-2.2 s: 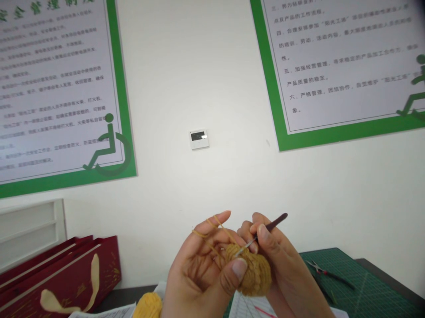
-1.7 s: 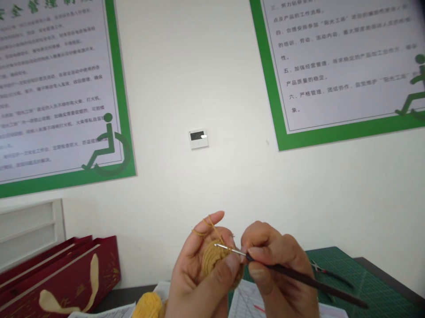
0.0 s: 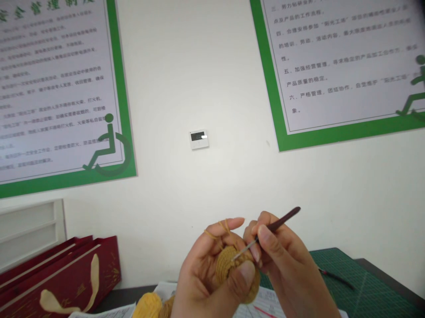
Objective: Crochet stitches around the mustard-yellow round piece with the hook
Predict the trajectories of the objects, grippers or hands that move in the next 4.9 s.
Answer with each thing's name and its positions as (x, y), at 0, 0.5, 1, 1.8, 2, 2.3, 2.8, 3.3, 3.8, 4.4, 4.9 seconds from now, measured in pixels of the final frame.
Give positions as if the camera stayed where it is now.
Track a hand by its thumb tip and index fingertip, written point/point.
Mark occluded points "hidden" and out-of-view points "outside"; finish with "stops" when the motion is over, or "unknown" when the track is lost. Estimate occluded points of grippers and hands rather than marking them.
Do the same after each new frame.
maroon-handled crochet hook: (267, 232) (280, 230) (274, 231) (307, 275) (263, 264) (255, 252) (296, 248) (279, 242) (311, 247) (260, 257) (266, 234)
mustard-yellow round crochet piece: (238, 274) (245, 266) (245, 267) (241, 267) (245, 282) (241, 270) (251, 287) (245, 277) (249, 288) (248, 286) (244, 286)
left hand: (252, 262)/(239, 224) (246, 251)/(233, 217) (243, 251)/(208, 203) (244, 253)/(212, 208) (251, 261)/(234, 214) (249, 260)/(217, 205) (246, 275)/(231, 206) (246, 260)/(223, 208) (244, 275)/(243, 217) (254, 270)/(244, 221) (248, 274)/(243, 228)
right hand: (259, 223)/(260, 248) (268, 231)/(261, 235) (264, 230)/(256, 238) (252, 252)/(255, 258) (264, 264)/(257, 277) (257, 260)/(252, 272) (288, 251)/(275, 252) (264, 236)/(265, 249) (298, 249)/(285, 253) (280, 244)/(271, 234) (268, 224)/(265, 251)

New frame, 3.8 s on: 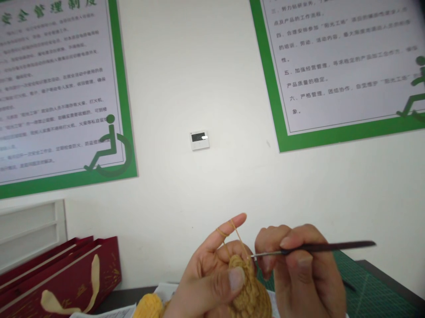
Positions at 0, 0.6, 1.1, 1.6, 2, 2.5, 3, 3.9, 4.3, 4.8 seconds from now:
maroon-handled crochet hook: (311, 248) (261, 259) (266, 235) (282, 231) (292, 233) (304, 242) (253, 262) (265, 234) (285, 241) (296, 278)
mustard-yellow round crochet piece: (250, 289) (248, 287) (245, 287) (243, 286) (244, 290) (244, 288) (235, 273) (241, 269) (237, 266) (237, 269)
left hand: (245, 276)/(243, 219) (255, 272)/(245, 222) (249, 275)/(244, 229) (246, 268)/(240, 231) (248, 276)/(244, 236) (248, 274)/(242, 234) (243, 255)/(232, 224) (248, 252)/(241, 244) (246, 249)/(221, 208) (251, 253)/(222, 209)
right hand: (299, 251)/(285, 254) (280, 245)/(272, 236) (269, 225)/(266, 252) (281, 233)/(269, 239) (293, 238)/(279, 243) (289, 253)/(278, 251) (258, 262)/(254, 274) (259, 230)/(258, 249) (262, 242)/(259, 241) (261, 265)/(258, 260)

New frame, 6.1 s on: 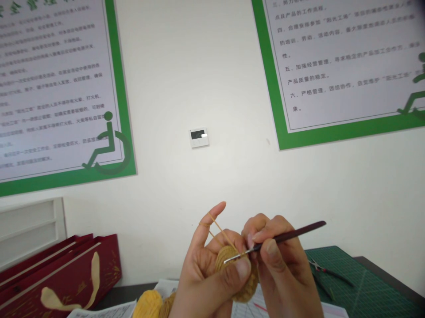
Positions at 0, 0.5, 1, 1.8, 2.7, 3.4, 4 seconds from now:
maroon-handled crochet hook: (275, 240) (291, 249) (289, 248) (275, 234) stops
mustard-yellow round crochet piece: (237, 274) (241, 270) (241, 269) (243, 279) (242, 287) (244, 268) (246, 270)
left hand: (251, 260)/(222, 204) (254, 254)/(224, 206) (253, 250)/(222, 208) (254, 264)/(224, 202) (250, 278)/(243, 218) (247, 252)/(224, 211) (249, 256)/(197, 198)
right hand: (269, 244)/(261, 249) (271, 247)/(266, 247) (271, 246)/(265, 249) (277, 232)/(262, 244) (275, 217)/(267, 238) (266, 228)/(259, 234) (265, 230)/(257, 237)

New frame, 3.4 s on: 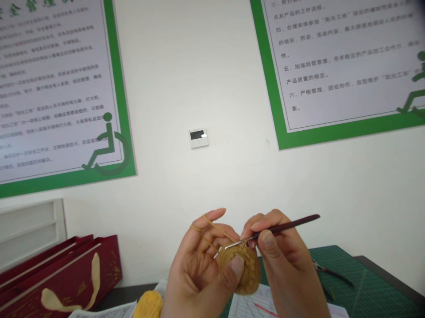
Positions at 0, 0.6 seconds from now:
left hand: (244, 252)/(222, 212) (246, 256)/(194, 199)

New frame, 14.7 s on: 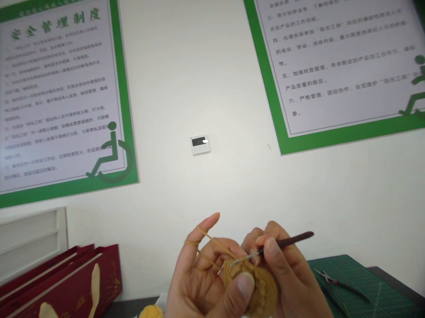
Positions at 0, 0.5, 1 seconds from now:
maroon-handled crochet hook: (273, 247) (276, 255) (272, 253)
right hand: (270, 237)/(262, 256) (274, 255)/(261, 262) (279, 240)/(263, 259)

